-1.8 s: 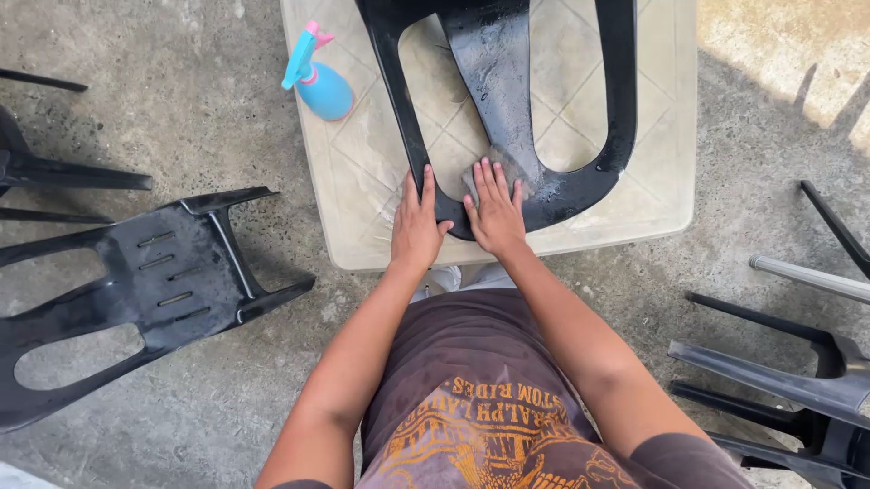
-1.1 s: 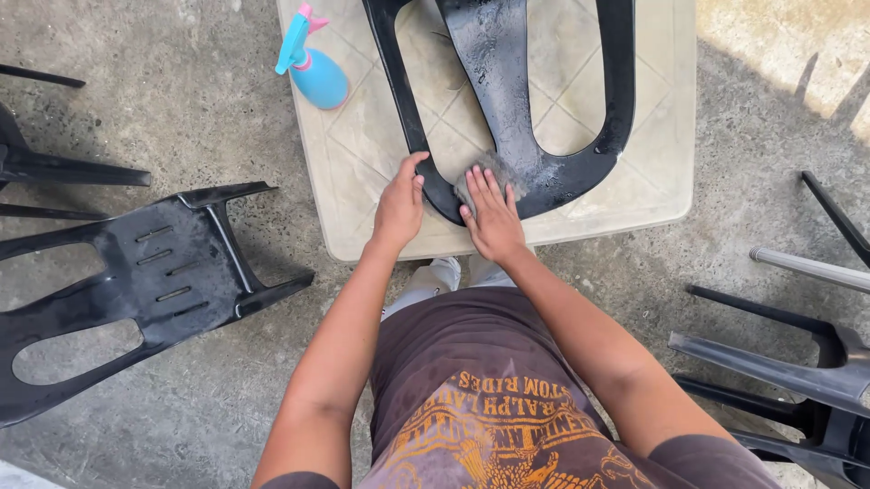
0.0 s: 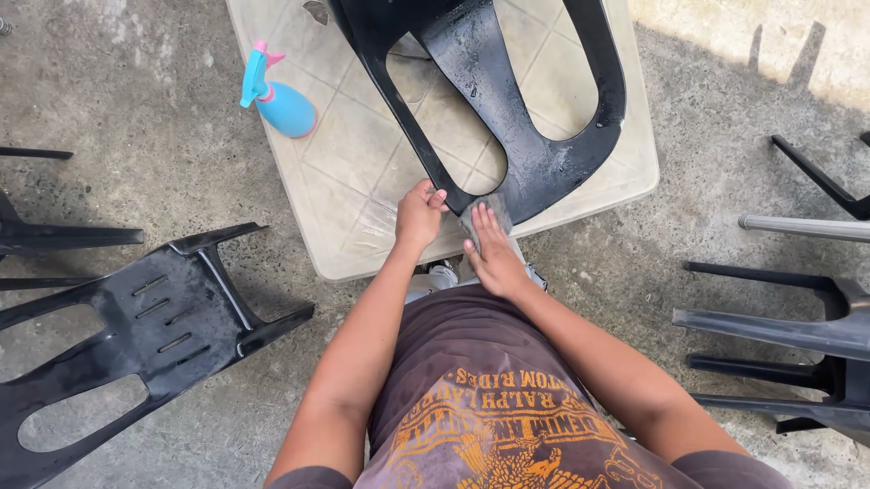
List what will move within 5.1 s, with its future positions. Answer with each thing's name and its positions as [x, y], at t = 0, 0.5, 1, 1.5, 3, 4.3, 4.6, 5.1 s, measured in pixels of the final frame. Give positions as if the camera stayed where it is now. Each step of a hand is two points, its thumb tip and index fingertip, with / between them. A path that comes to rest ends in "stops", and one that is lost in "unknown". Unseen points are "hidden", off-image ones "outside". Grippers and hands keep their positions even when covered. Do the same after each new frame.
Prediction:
black plastic chair: [459, 38] [458, 29] [458, 27] [441, 34] [481, 73] [484, 78] [483, 81] [484, 73]
grey scrubbing cloth: [487, 217] [477, 211] [464, 213] [467, 207] [449, 218] [453, 197] [449, 188] [443, 159]
left hand: [444, 192]/[440, 190] [443, 195]/[440, 202] [442, 196]/[439, 201] [422, 156]/[419, 174] [437, 188]/[448, 204] [439, 201]/[446, 207] [442, 201]/[449, 212] [438, 208]/[451, 206]
right hand: [466, 243]/[476, 206] [456, 229]/[469, 195] [443, 234]/[457, 196] [461, 226]/[468, 188] [444, 231]/[459, 206] [447, 205]/[465, 191] [442, 197]/[459, 183] [434, 164]/[443, 176]

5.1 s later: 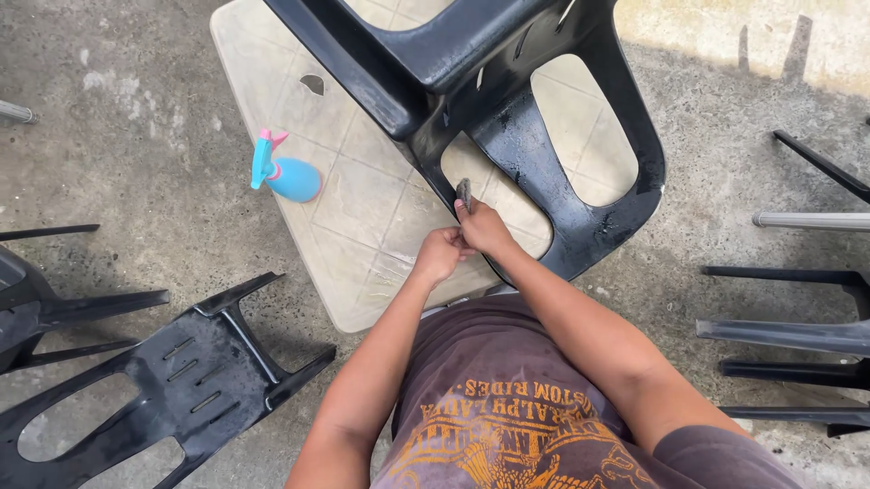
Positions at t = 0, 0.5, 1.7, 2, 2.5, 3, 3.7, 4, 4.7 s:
black plastic chair: [499, 109] [494, 98] [506, 104] [504, 100] [464, 56] [439, 31] [453, 48] [430, 47] [427, 54]
grey scrubbing cloth: [465, 194] [450, 174] [493, 231] [502, 244] [462, 232] [481, 257] [504, 224] [496, 226] [497, 218]
left hand: [463, 242]/[475, 239] [464, 242]/[464, 237] [478, 251]/[477, 241] [497, 247]/[494, 251] [420, 189]/[419, 204] [437, 201]/[425, 193] [462, 249]/[437, 212] [464, 256]/[447, 222] [477, 248]/[456, 214]
right hand: [457, 201]/[464, 210] [429, 181]/[446, 161] [490, 245]/[494, 227] [500, 254]/[500, 231] [469, 273]/[447, 238] [496, 269]/[482, 235] [513, 258]/[495, 229] [507, 257]/[487, 231] [500, 248]/[486, 216]

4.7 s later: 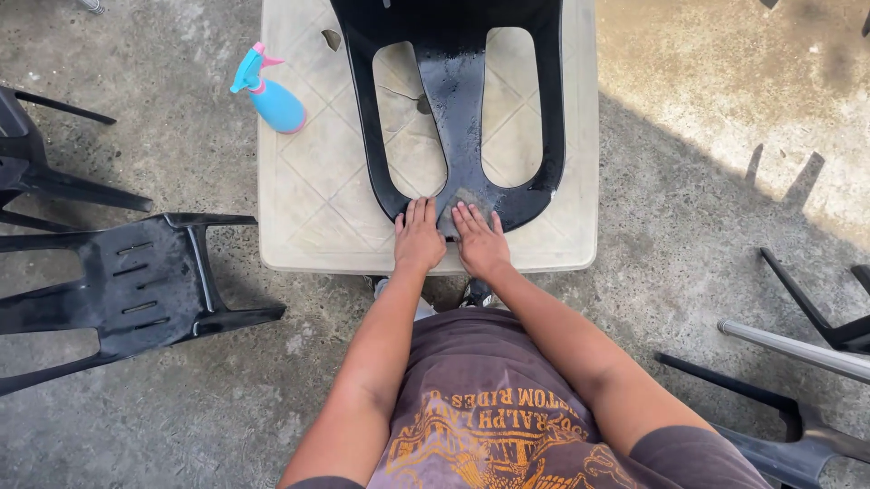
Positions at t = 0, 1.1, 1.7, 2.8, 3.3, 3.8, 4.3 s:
black plastic chair: [449, 52] [446, 56] [443, 68] [450, 60] [450, 60] [450, 60] [458, 47]
grey scrubbing cloth: [464, 213] [492, 210] [540, 205] [529, 246] [597, 217] [608, 200] [544, 188]
left hand: [437, 235]/[429, 198] [435, 241]/[418, 208] [433, 245]/[415, 215] [524, 239]/[523, 234] [597, 216]/[584, 218] [611, 209]/[603, 200] [556, 192]/[525, 197]
right hand: [457, 241]/[455, 209] [489, 246]/[484, 213] [538, 236]/[529, 205] [531, 245]/[520, 237] [612, 211]/[600, 208] [616, 185]/[604, 192] [530, 96]/[522, 118]

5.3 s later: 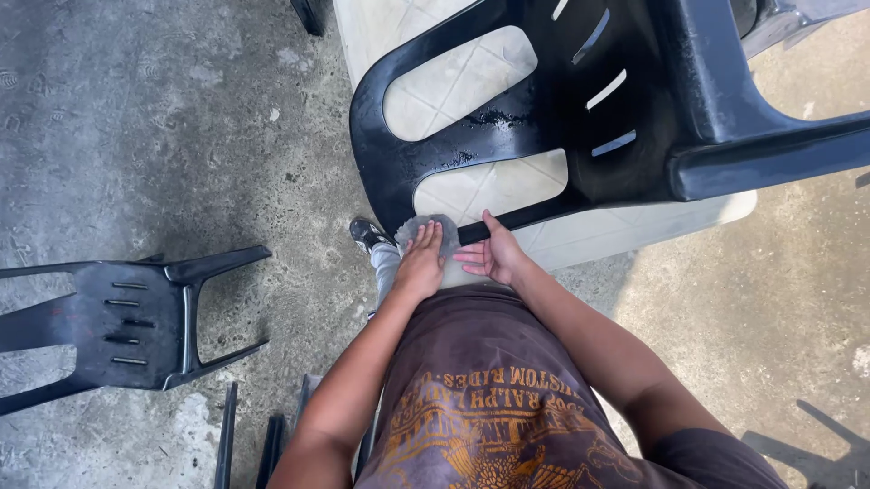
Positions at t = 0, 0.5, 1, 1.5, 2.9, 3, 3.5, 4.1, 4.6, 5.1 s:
black plastic chair: [551, 111] [556, 115] [547, 141] [552, 134] [547, 156] [554, 158] [546, 161] [554, 159] [546, 152] [540, 154]
grey scrubbing cloth: [427, 235] [459, 248] [443, 265] [483, 256] [520, 251] [534, 255] [546, 255] [540, 244] [501, 259] [421, 272]
left hand: [438, 261]/[435, 225] [468, 273]/[463, 235] [452, 278]/[450, 248] [494, 282]/[497, 246] [524, 271]/[528, 247] [526, 274]/[528, 252] [552, 270]/[558, 249] [552, 270]/[548, 256] [515, 286]/[516, 254] [437, 300]/[435, 267]
right hand: [487, 211]/[460, 239] [495, 216]/[470, 232] [487, 237]/[476, 257] [511, 222]/[484, 237] [548, 230]/[529, 249] [556, 234]/[540, 264] [555, 235]/[544, 257] [557, 236]/[526, 252] [519, 237]/[502, 263] [463, 286]/[465, 299]

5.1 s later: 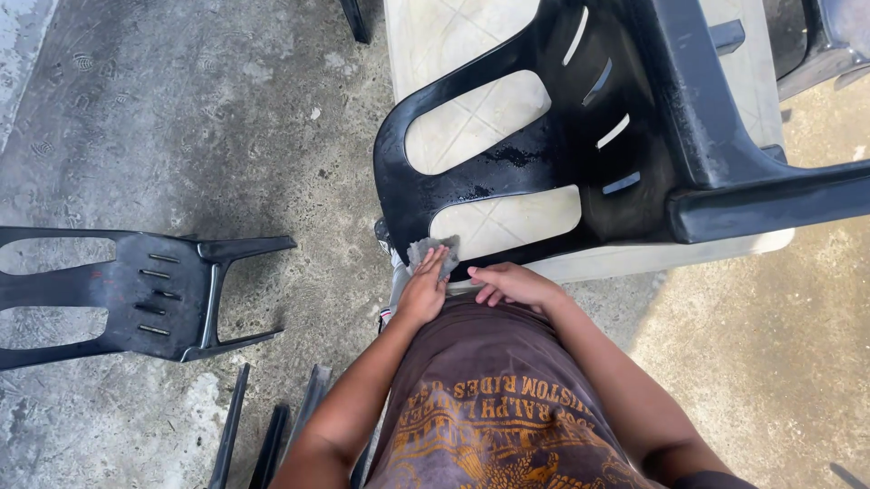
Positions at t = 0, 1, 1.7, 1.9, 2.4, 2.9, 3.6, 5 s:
black plastic chair: [565, 145] [565, 145] [573, 157] [566, 155] [564, 151] [558, 155] [562, 161] [539, 169]
grey scrubbing cloth: [434, 255] [447, 197] [450, 188] [451, 189] [450, 174] [463, 192] [513, 167] [488, 176]
left hand: [446, 285]/[448, 252] [431, 200]/[430, 188] [439, 245]/[421, 203] [430, 240]/[408, 194] [438, 244]/[408, 202] [444, 245]/[414, 213] [483, 220]/[472, 175] [434, 234]/[434, 203]
right hand: [473, 270]/[473, 286] [449, 179]/[447, 182] [440, 238]/[434, 192] [436, 241]/[438, 197] [428, 200]/[438, 166] [439, 222]/[455, 183] [485, 186]/[509, 156] [472, 201]/[469, 172]

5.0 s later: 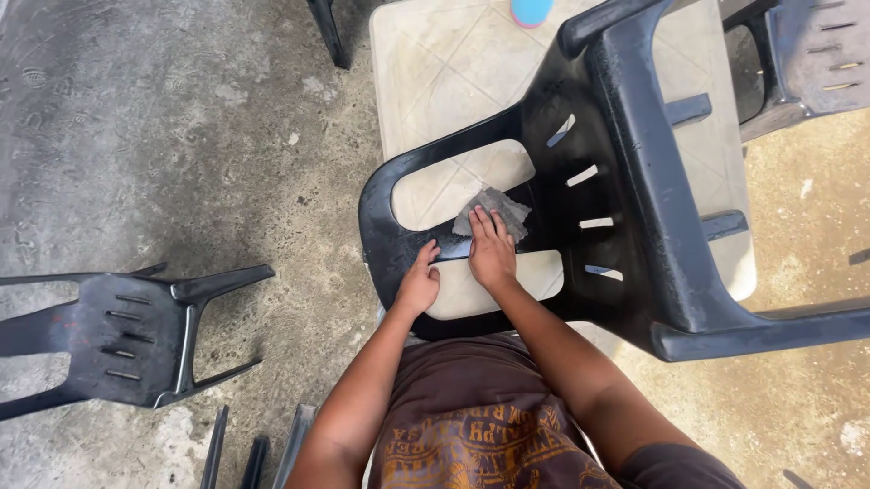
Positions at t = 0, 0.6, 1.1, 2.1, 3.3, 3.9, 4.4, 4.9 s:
black plastic chair: [544, 211] [559, 215] [556, 211] [553, 221] [614, 296] [605, 315] [566, 227] [532, 240]
grey scrubbing cloth: [492, 216] [415, 285] [442, 281] [512, 312] [524, 331] [495, 348] [501, 292] [464, 313]
left hand: [436, 273]/[435, 240] [390, 268]/[378, 253] [440, 275]/[430, 265] [506, 340]/[497, 325] [513, 366]/[510, 306] [435, 305]/[442, 254] [440, 302]/[442, 250] [428, 287]/[432, 257]
right hand: [475, 240]/[473, 211] [407, 284]/[404, 284] [442, 270]/[433, 266] [528, 295]/[512, 295] [553, 310]/[535, 312] [560, 345]/[504, 317] [536, 267]/[519, 247] [492, 301]/[482, 281]

